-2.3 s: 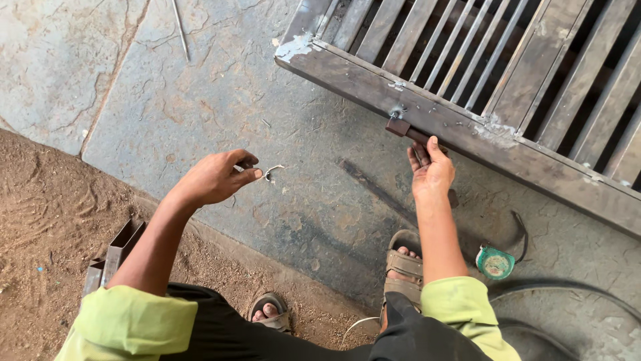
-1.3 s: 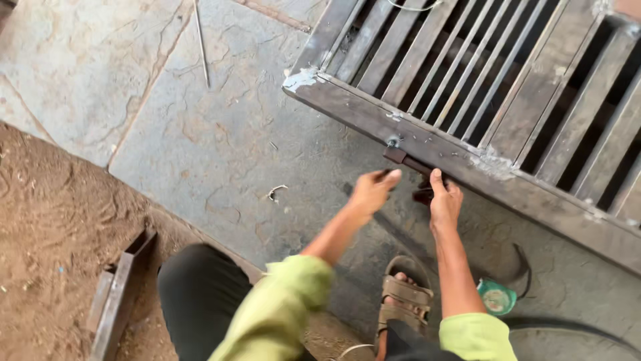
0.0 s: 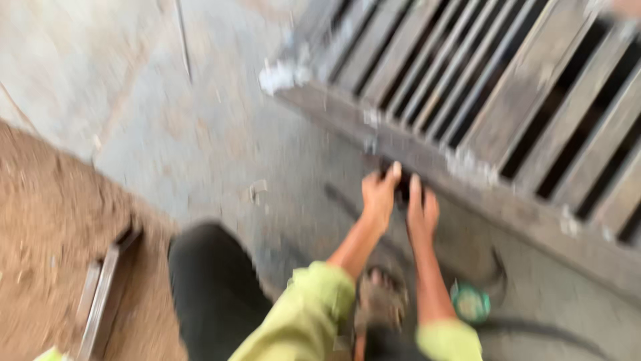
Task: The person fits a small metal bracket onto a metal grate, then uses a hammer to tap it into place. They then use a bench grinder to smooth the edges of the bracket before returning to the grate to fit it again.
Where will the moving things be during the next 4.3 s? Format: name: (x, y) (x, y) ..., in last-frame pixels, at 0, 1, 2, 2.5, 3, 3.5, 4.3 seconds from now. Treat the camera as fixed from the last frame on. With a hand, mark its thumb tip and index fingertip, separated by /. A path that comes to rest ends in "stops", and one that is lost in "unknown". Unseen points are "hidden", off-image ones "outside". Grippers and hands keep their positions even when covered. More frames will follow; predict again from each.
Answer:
brown metal hinge bracket with pin: (403, 178) (402, 179) (408, 182) (403, 182) (402, 164) (399, 182) (401, 184)
long flat metal bar: (346, 204) (375, 252) (400, 275) (397, 259) (412, 252) (405, 263) (406, 245)
left hand: (400, 170)/(403, 178) (372, 181)/(380, 176) (394, 185)/(399, 180) (398, 188)/(403, 182) (406, 177)/(407, 185) (407, 198)/(408, 200) (405, 187)/(404, 191)
right hand: (416, 190)/(412, 193) (448, 275)/(452, 260) (428, 279)/(424, 286) (422, 276)/(417, 283) (429, 276)/(431, 278) (425, 310)/(431, 308) (431, 284)/(436, 283)

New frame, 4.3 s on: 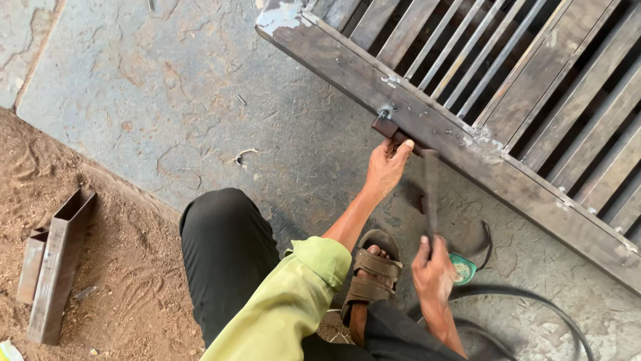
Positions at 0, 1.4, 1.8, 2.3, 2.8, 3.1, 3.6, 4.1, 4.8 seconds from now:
long flat metal bar: (432, 206) (451, 215) (432, 207) (431, 203) (447, 208) (433, 219) (427, 213) (410, 229) (412, 213)
left hand: (410, 144)/(405, 149) (407, 143)/(407, 143) (411, 148)/(410, 146) (408, 145)/(408, 147) (411, 149)/(408, 151) (410, 148)/(408, 147) (411, 150)/(409, 152) (408, 145)/(410, 146) (340, 103)/(330, 95)
right hand: (428, 243)/(432, 241) (435, 236)/(439, 238) (431, 242)/(434, 243) (430, 240)/(433, 242) (430, 246)/(434, 252) (424, 241)/(429, 250) (419, 247)/(424, 255) (408, 239)/(400, 245) (409, 234)/(401, 247)

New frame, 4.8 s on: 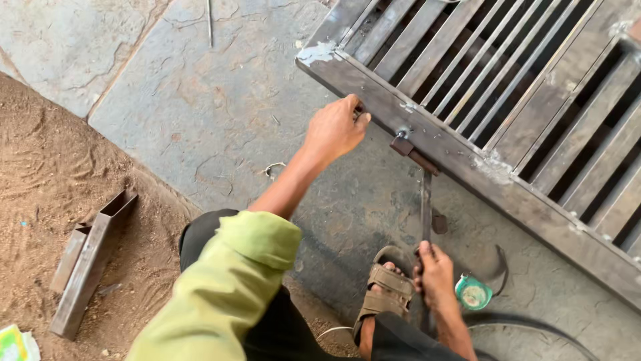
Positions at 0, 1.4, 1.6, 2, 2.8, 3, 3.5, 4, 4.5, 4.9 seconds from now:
brown metal hinge bracket with pin: (421, 160) (380, 146) (377, 139) (354, 194) (367, 201) (374, 191) (358, 154) (371, 149) (385, 165) (393, 153)
long flat metal bar: (426, 226) (370, 235) (370, 235) (370, 235) (370, 235) (370, 235) (428, 271) (420, 195) (400, 209) (414, 184)
small square metal hinge sleeve: (402, 146) (371, 130) (373, 129) (349, 177) (353, 176) (354, 176) (357, 176) hidden hidden hidden
left hand: (363, 118)/(355, 113) (317, 151)/(304, 143) (308, 161)/(296, 153) (313, 190)/(328, 158) (369, 225)/(381, 187) (374, 203)/(382, 185) (366, 168)/(354, 160) (373, 163)/(366, 147) (378, 172)/(377, 158) (379, 172)/(379, 157)
right hand: (423, 250)/(415, 263) (388, 180)/(404, 164) (380, 155)/(397, 147) (380, 200)/(366, 207) (374, 209)/(380, 194) (381, 210)/(388, 191) (421, 277)/(430, 267) (407, 233)/(416, 218) (396, 237)/(404, 221) (404, 229)/(414, 215)

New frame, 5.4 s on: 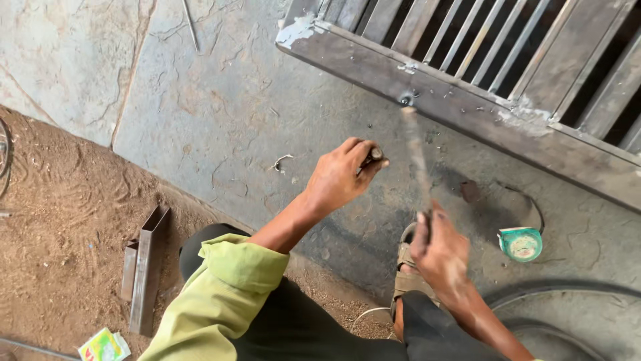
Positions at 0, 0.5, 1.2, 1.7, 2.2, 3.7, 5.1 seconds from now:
brown metal hinge bracket with pin: (374, 155) (356, 155) (367, 153) (374, 151) (380, 155) (366, 151) (423, 157)
long flat metal bar: (420, 170) (398, 191) (395, 182) (402, 186) (408, 189) (398, 188) (451, 234)
left hand: (383, 163)/(373, 145) (376, 148)/(350, 151) (384, 144)/(364, 143) (378, 157)/(376, 141) (388, 171)/(381, 155) (376, 140)/(357, 149) (364, 166)/(383, 187)
right hand: (417, 214)/(423, 198) (406, 220)/(413, 203) (406, 207)/(412, 192) (413, 217)/(418, 203) (413, 217)/(418, 206) (411, 221)/(415, 206) (431, 164)/(414, 159)

